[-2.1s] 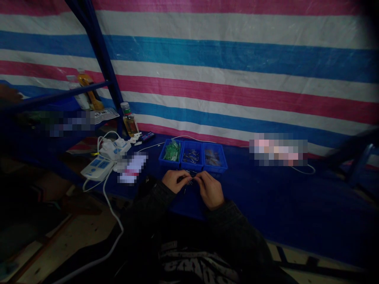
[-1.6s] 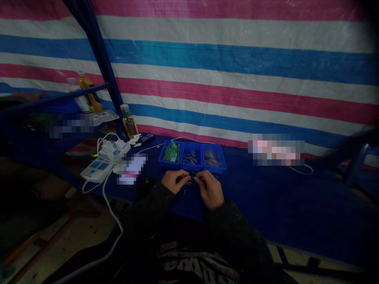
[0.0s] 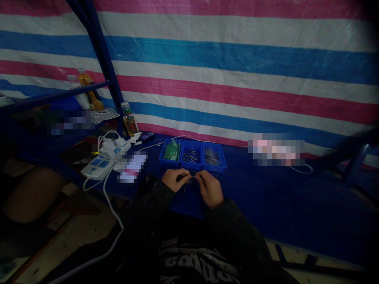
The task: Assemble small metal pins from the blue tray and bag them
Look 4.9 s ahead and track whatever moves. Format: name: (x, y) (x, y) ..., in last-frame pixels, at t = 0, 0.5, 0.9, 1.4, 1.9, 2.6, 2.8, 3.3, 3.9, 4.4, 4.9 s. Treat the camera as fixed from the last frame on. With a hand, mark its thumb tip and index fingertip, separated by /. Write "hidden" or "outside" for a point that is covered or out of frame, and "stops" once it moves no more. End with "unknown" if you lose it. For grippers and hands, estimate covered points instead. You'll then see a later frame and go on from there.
small metal pin: (193, 176) (192, 175) (192, 177) (193, 175) (192, 175) (198, 161) hidden hidden hidden hidden hidden
left hand: (191, 177)/(190, 179) (190, 175)/(189, 176) (191, 178)/(191, 180) (190, 177)/(190, 178) (190, 176)/(189, 177) (186, 170)/(186, 172) (186, 171)/(186, 172) (187, 171)/(187, 173) (186, 171)/(187, 169) (190, 176)/(190, 179) (191, 177)/(192, 180)
right hand: (197, 177)/(195, 179) (199, 176)/(196, 177) (197, 177)/(195, 179) (197, 178)/(194, 176) (199, 177)/(195, 177) (202, 161)/(200, 163) (200, 162)/(200, 158) (198, 174)/(197, 172) (200, 174)/(198, 175) (198, 177)/(195, 177) (195, 178)/(191, 178)

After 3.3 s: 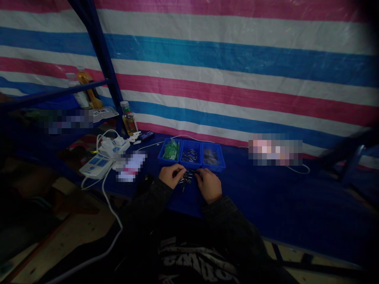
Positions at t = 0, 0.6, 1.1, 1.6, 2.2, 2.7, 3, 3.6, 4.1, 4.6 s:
left hand: (186, 171)/(186, 173) (185, 170)/(186, 169) (189, 175)/(188, 178) (190, 177)/(191, 179) (190, 175)/(190, 178) (189, 175)/(189, 177) (190, 177)/(190, 179) (190, 177)/(190, 179) (189, 175)/(189, 176) (190, 178)/(190, 179)
right hand: (197, 174)/(196, 172) (199, 174)/(197, 174) (197, 176)/(193, 176) (194, 177)/(190, 177) (197, 175)/(194, 177) (197, 176)/(194, 177) (194, 178)/(191, 178) (195, 176)/(193, 179) (198, 176)/(194, 177) (194, 177)/(191, 179)

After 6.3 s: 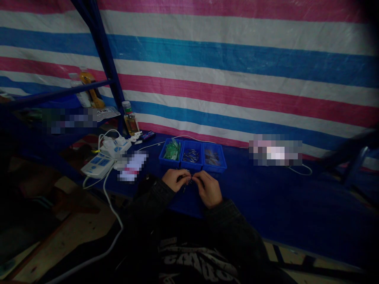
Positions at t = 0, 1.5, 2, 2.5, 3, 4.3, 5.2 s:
pile of small metal pins: (188, 183) (188, 183) (188, 183) (182, 178) (186, 176) (186, 179) (184, 176)
small metal pin: (192, 177) (198, 166) hidden hidden hidden hidden hidden
left hand: (191, 178)/(192, 180) (182, 166)/(182, 167) (183, 165)/(183, 167) (184, 168)/(184, 169) (184, 168)/(185, 169) (186, 170)/(186, 171) (179, 186)/(176, 184)
right hand: (195, 178)/(193, 180) (204, 167)/(202, 169) (197, 170)/(195, 170) (185, 192)/(189, 184) (183, 193)/(186, 189) (189, 186)/(191, 187) (193, 182)/(193, 183)

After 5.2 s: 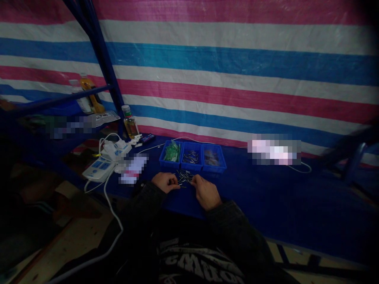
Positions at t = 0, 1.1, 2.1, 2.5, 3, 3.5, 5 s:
left hand: (180, 188)/(177, 185) (178, 179)/(178, 176) (188, 179)/(189, 180) (188, 177)/(188, 180) (187, 175)/(187, 175) (190, 183)/(190, 181) (189, 182)/(189, 183)
right hand: (194, 183)/(193, 184) (194, 182)/(193, 183) (187, 188)/(190, 189) (186, 191)/(187, 191) (191, 184)/(189, 185) (196, 181)/(194, 182) (194, 180)/(192, 184)

